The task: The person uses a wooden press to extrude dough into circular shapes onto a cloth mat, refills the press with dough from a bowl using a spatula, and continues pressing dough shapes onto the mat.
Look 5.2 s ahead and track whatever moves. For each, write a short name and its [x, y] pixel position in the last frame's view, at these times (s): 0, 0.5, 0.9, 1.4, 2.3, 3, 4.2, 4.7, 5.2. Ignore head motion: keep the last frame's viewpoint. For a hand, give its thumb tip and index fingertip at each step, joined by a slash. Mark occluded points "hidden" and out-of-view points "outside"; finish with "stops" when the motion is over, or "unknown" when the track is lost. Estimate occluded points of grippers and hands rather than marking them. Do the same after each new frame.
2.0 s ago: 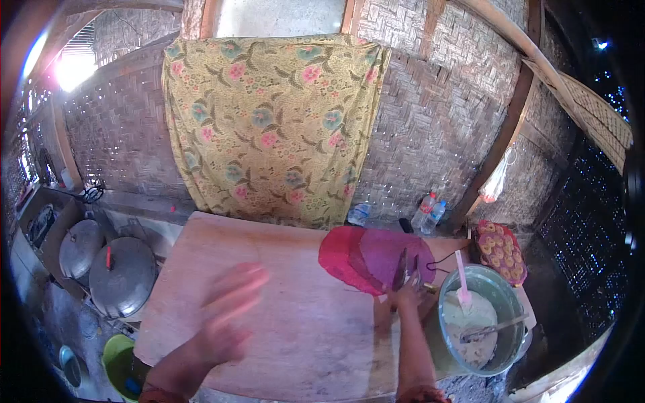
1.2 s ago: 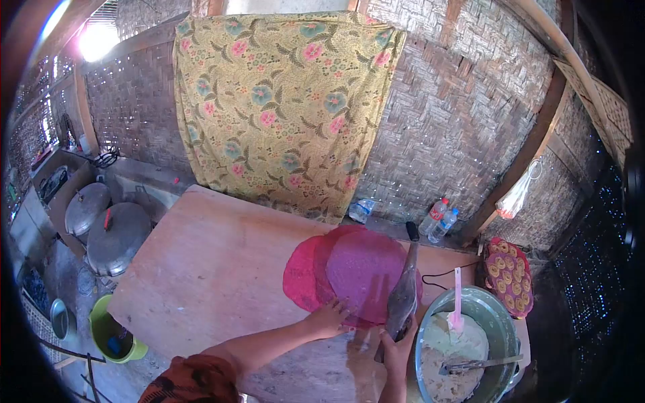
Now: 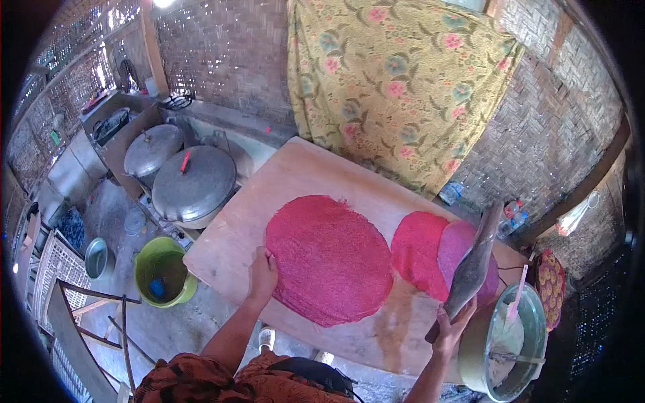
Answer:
wooden dough press with brass nozzle: [469, 272] [255, 299] [306, 281] [287, 270] [310, 286] [297, 260] [325, 294] [324, 285] [358, 290]
left hand: [273, 257]/[268, 254] [179, 152]/[263, 140] [280, 180]/[304, 194] [259, 185]/[273, 198] [279, 202]/[287, 215] [240, 174]/[244, 185] [275, 209]/[292, 224] [274, 199]/[286, 221] [305, 218]/[320, 233]
right hand: [440, 313]/[473, 292] [345, 386]/[301, 346] [353, 310]/[316, 327] [310, 293]/[297, 320] [344, 304]/[312, 316] [304, 288]/[300, 294] [360, 309]/[349, 338] [358, 299]/[342, 322] [387, 300]/[380, 330]

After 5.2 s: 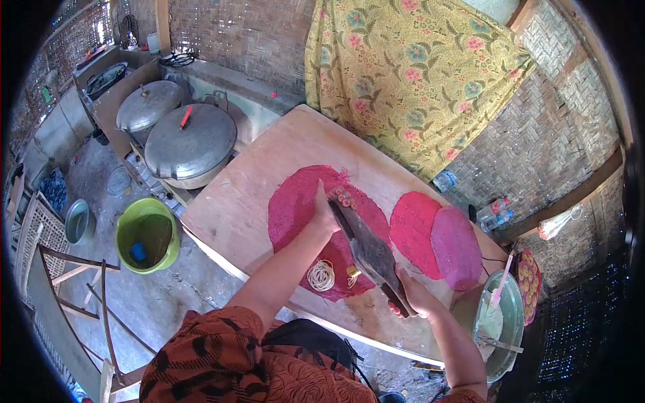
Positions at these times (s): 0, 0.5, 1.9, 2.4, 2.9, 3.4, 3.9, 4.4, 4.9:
wooden dough press with brass nozzle: [371, 255] [373, 260] [401, 237] [401, 257] [395, 251] [411, 236] [411, 321] [494, 328] [524, 265]
left hand: [319, 181]/[335, 196] [320, 178]/[335, 195] [347, 171]/[361, 186] [352, 188]/[361, 206] [338, 190]/[348, 204] [356, 128]/[369, 158] [431, 341]/[441, 323] [464, 336]/[461, 329] [517, 252]/[528, 248]
right hand: [400, 266]/[390, 296] [404, 269]/[397, 300] [429, 249]/[427, 281] [433, 265]/[415, 291] [422, 264]/[392, 265] [450, 257]/[426, 248] [453, 305]/[442, 284] [527, 305]/[543, 294] [535, 321]/[534, 313]

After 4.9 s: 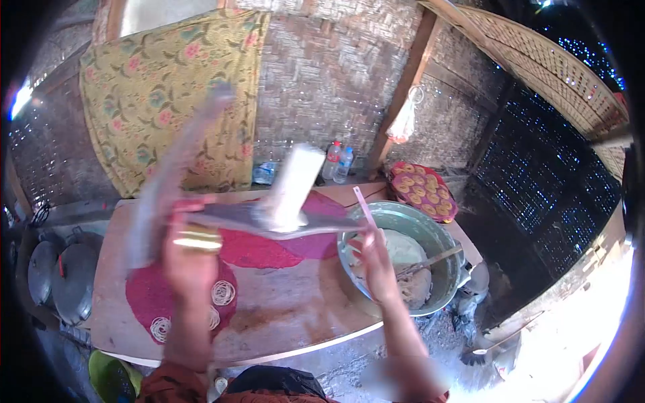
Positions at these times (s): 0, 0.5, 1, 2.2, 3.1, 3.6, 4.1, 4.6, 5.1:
wooden dough press with brass nozzle: [237, 214] [72, 315] [79, 318] [275, 223] [347, 202] [334, 197] [332, 208] [341, 217] [336, 190]
large green dough bowl: [400, 260] [391, 256] [374, 254] stops
long wooden spatula: [429, 261] [429, 261] [390, 277] [390, 259] [435, 220] [416, 224] [387, 229] [386, 234] [377, 233]
right hand: [382, 238]/[380, 228] [384, 313]/[391, 310] [409, 278]/[412, 274] [422, 265]/[412, 256] [467, 247]/[458, 228] [443, 245]/[433, 229] [424, 248]/[413, 231] [415, 255]/[403, 240] [393, 261]/[394, 242]

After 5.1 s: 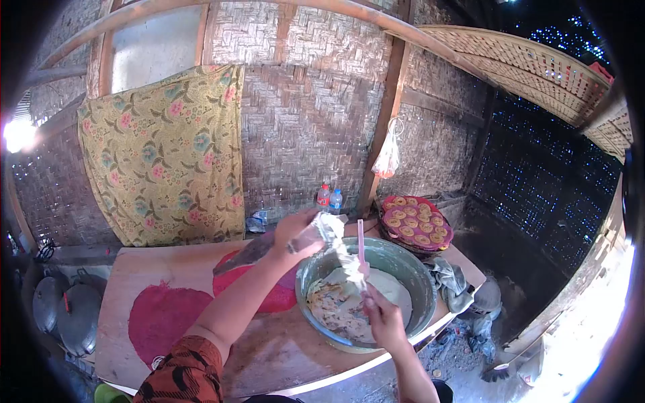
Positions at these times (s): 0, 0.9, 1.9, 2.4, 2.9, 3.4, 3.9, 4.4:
wooden dough press with brass nozzle: [307, 237] [196, 275] [111, 314] [120, 307] [127, 311] [118, 305] [123, 306] [139, 310]
long wooden spatula: [355, 274] [383, 320] stops
left hand: [328, 236]/[325, 223] [178, 239]/[179, 240] [111, 341]/[114, 324] [86, 260]/[100, 255] [99, 280]/[105, 278] [88, 273]/[92, 272] [93, 265]/[97, 274] [109, 275]/[114, 276]
right hand: [370, 300]/[369, 282] [270, 308]/[227, 323] [117, 320]/[138, 343] [150, 305]/[148, 341] [134, 307]/[152, 336] [133, 306]/[147, 327] [145, 321]/[157, 338] [156, 313]/[166, 336]

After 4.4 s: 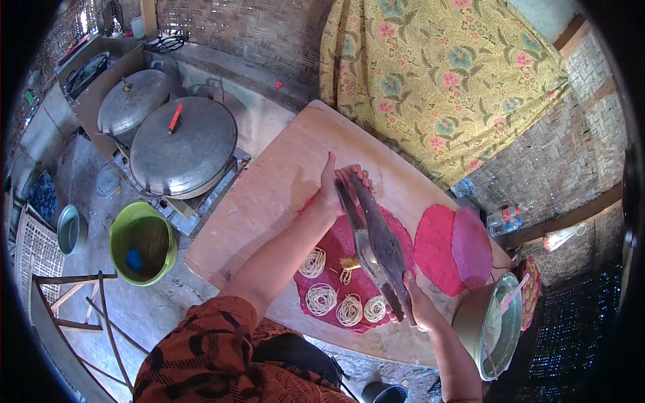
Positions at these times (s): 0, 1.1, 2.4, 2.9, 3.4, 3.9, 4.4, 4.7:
wooden dough press with brass nozzle: [377, 250] [405, 259] [423, 255] [430, 250] [426, 254] [445, 266] [440, 272] [444, 280]
left hand: [328, 153]/[352, 171] [366, 159]/[387, 183] [393, 163]/[407, 188] [391, 168]/[405, 188] [387, 176]/[401, 194] [419, 178]/[428, 202] [415, 194]/[423, 215] [423, 199]/[427, 219]
right hand: [408, 274]/[388, 296] [436, 281]/[407, 299] [442, 278]/[423, 298] [454, 268]/[443, 297] [447, 272]/[439, 299] [463, 285]/[445, 307] [457, 290]/[443, 313] [471, 294]/[442, 309]

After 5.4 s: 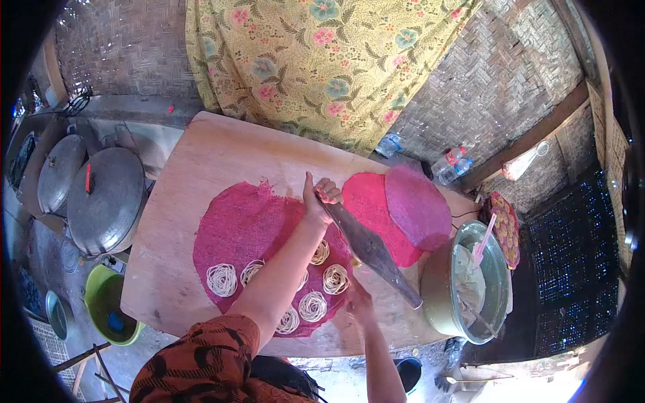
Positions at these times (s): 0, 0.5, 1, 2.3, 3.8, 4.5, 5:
wooden dough press with brass nozzle: [368, 250] [344, 258] [275, 386] outside [220, 386] outside [387, 395]
left hand: [308, 170]/[317, 190] [257, 88]/[275, 135] [313, 396]/[317, 372] unknown
right hand: [345, 297]/[342, 277] [405, 330]/[393, 297] [332, 385]/[321, 363] [368, 401]/[360, 396] [385, 372]/[371, 374] [397, 385]/[387, 388] [480, 357]/[476, 357]

